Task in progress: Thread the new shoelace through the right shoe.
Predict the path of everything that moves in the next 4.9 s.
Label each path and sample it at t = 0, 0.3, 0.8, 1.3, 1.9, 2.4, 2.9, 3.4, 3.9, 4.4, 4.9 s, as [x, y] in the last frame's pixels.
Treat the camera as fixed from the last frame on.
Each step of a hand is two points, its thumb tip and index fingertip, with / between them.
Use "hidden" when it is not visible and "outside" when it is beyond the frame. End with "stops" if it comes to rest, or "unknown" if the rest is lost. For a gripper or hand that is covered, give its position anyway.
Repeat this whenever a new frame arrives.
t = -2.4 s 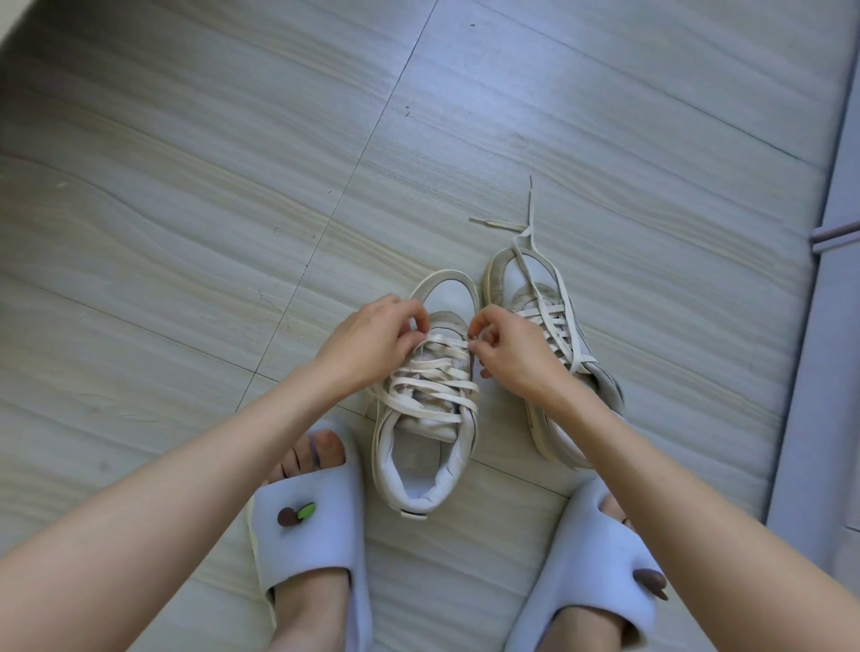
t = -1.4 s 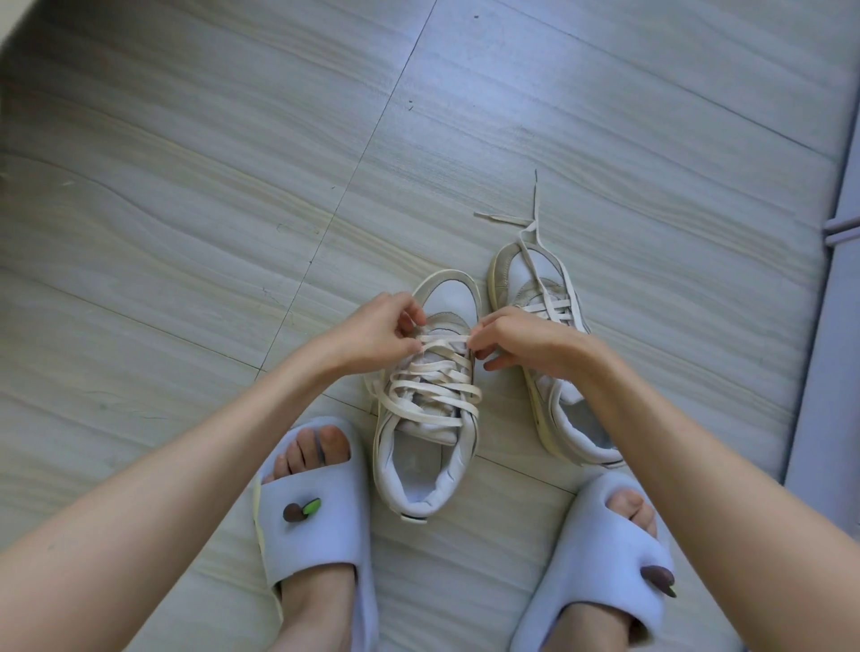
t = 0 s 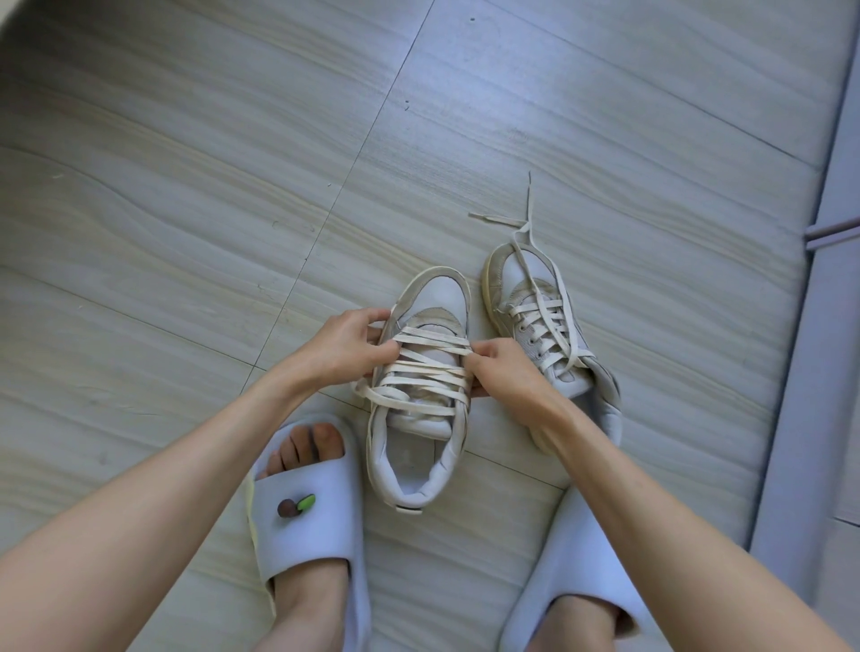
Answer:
left hand: [398, 349]/[404, 318] [418, 340]/[416, 317] [417, 365]/[404, 341] [390, 364]/[404, 354] [408, 378]/[402, 337] [406, 348]/[418, 346] [407, 351]/[414, 345] [407, 354]/[418, 352] [411, 348]/[419, 339] [407, 338]/[418, 336] [426, 332]/[422, 357]
right hand: [470, 366]/[463, 381] [449, 365]/[438, 365] [455, 377]/[446, 394] [467, 385]/[444, 391] [448, 396]/[449, 364] [446, 361]/[445, 365] [443, 377]/[448, 383] [471, 365]/[458, 374] [453, 356]/[441, 354] [438, 359]/[452, 366] [456, 359]/[454, 371]

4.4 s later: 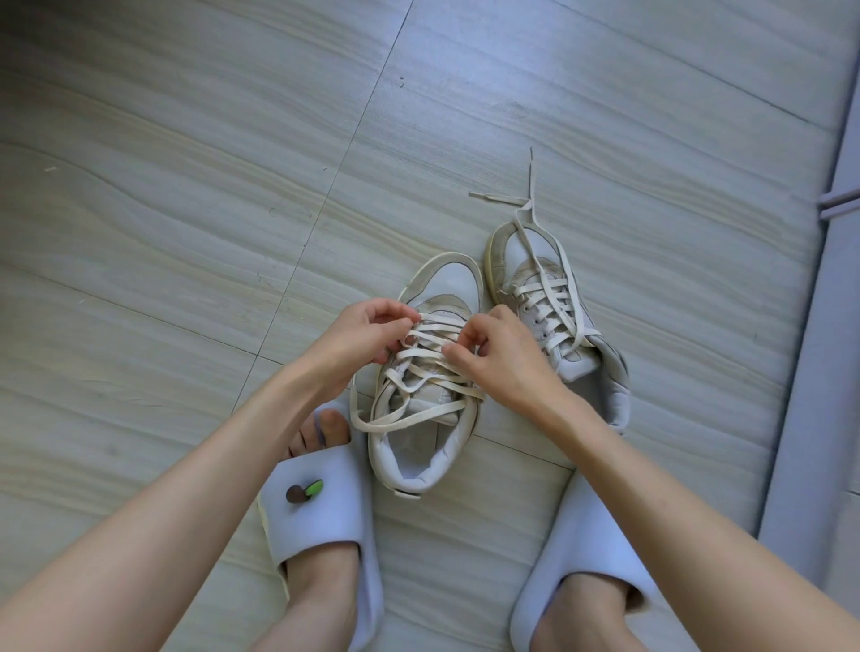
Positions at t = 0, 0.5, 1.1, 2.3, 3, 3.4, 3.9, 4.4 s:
left hand: [409, 322]/[421, 320] [428, 316]/[425, 341] [424, 321]/[421, 341] [417, 350]/[408, 360] [386, 341]/[388, 343] [428, 380]/[412, 378] [426, 364]/[430, 372] [444, 360]/[434, 370]
right hand: [442, 343]/[456, 349] [459, 342]/[458, 354] [455, 354]/[460, 359] [465, 378]/[481, 379] [498, 352]/[498, 362] [448, 382]/[456, 373] [468, 350]/[473, 359] [454, 353]/[460, 354]

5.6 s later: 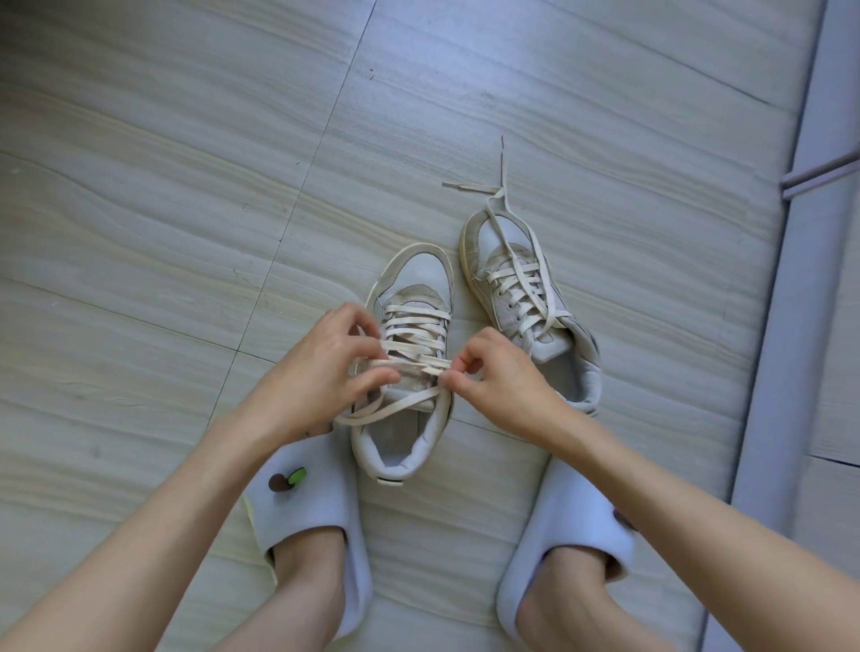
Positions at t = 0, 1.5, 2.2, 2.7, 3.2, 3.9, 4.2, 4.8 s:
left hand: [398, 373]/[387, 370] [370, 349]/[369, 374] [389, 362]/[377, 333] [363, 371]/[393, 322] [369, 382]/[365, 387] [370, 411]/[358, 401] [381, 415]/[363, 408] [411, 424]/[352, 448]
right hand: [438, 368]/[454, 378] [442, 377]/[457, 392] [442, 360]/[451, 367] [455, 363]/[435, 349] [432, 392]/[437, 375] [440, 398]/[442, 394] [432, 409]/[473, 381] [429, 408]/[424, 421]

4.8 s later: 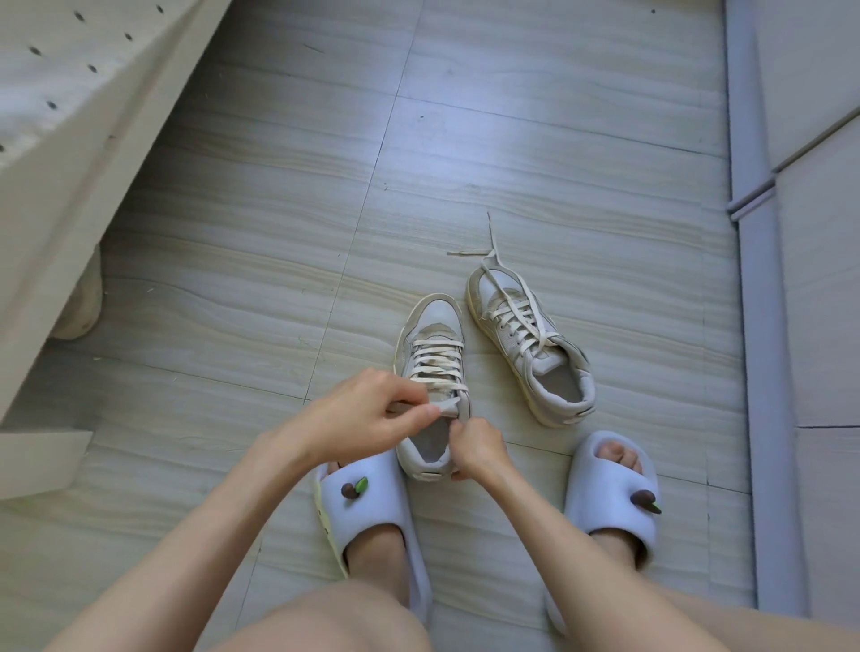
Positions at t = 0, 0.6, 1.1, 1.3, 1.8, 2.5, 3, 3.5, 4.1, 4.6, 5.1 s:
left hand: [440, 408]/[402, 429] [417, 280]/[421, 308] [412, 386]/[410, 374] [415, 397]/[408, 385] [416, 397]/[412, 383] [411, 366]/[414, 367] [391, 293]/[401, 296] [418, 371]/[434, 360] [350, 362]/[355, 386] [382, 392]/[381, 372] [382, 408]/[397, 422]
right hand: [459, 424]/[457, 439] [456, 389]/[447, 391] [444, 388]/[442, 378] [428, 383]/[444, 390] [451, 379]/[451, 379] [455, 365]/[447, 360] [396, 387]/[410, 405] [454, 363]/[437, 360] [505, 361]/[484, 366] [485, 359]/[488, 346] [485, 405]/[476, 416]

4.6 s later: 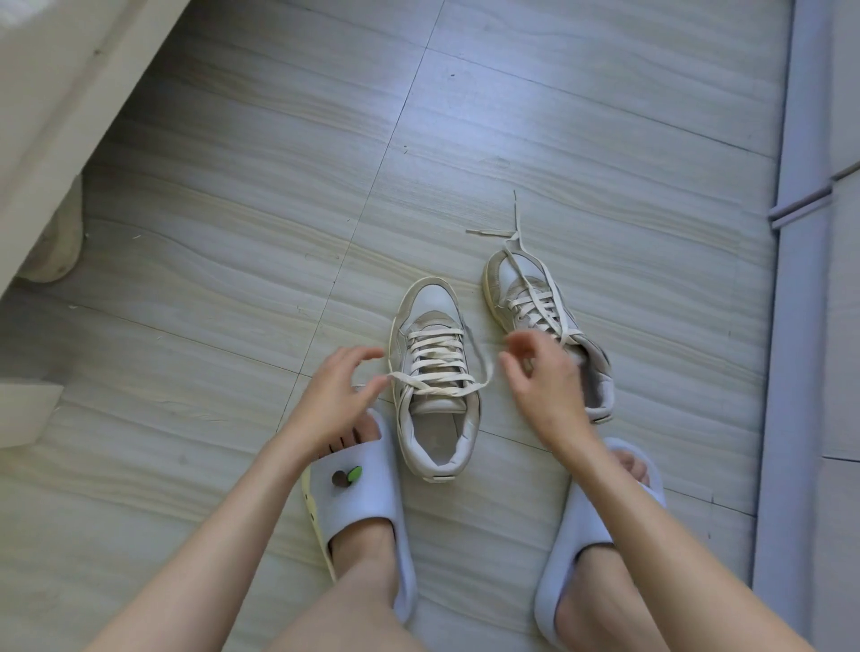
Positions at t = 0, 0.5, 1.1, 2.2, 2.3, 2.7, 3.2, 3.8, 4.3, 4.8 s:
white and beige laced sneaker: [435, 379] [434, 379] [435, 379] [433, 379] [434, 380] [434, 379] [429, 380] [382, 327] [360, 292] [360, 292]
left hand: [384, 377]/[385, 355] [383, 394]/[399, 412] [429, 363]/[435, 349] [439, 372]/[439, 371] [439, 370]/[437, 370] [383, 390]/[385, 394] [385, 372]/[381, 370] [369, 328]/[359, 310] [468, 187]/[465, 152] [619, 287]/[621, 263]
right hand: [502, 354]/[506, 339] [496, 403]/[485, 414] [436, 364]/[443, 370] [440, 371]/[445, 374] [442, 370]/[447, 375] [489, 386]/[485, 389] [486, 382]/[479, 390] [422, 309]/[394, 318] [551, 173]/[549, 166] [665, 309]/[644, 306]

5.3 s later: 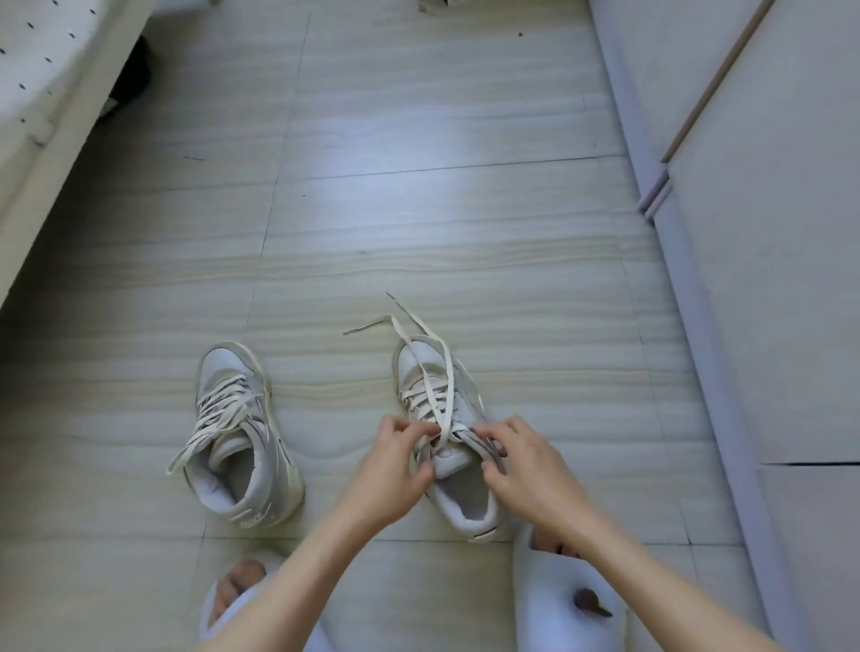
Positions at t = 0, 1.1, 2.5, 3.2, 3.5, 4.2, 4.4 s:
white and beige laced sneaker: [446, 440] [460, 454] [454, 463] stops
left hand: [435, 455]/[438, 422] [367, 488]/[355, 477] [418, 459]/[430, 470] [437, 440]/[431, 449] [393, 451]/[398, 441] [377, 435]/[383, 434] [393, 433]/[390, 416]
right hand: [482, 458]/[468, 423] [491, 463]/[485, 452] [471, 482]/[470, 458] stops

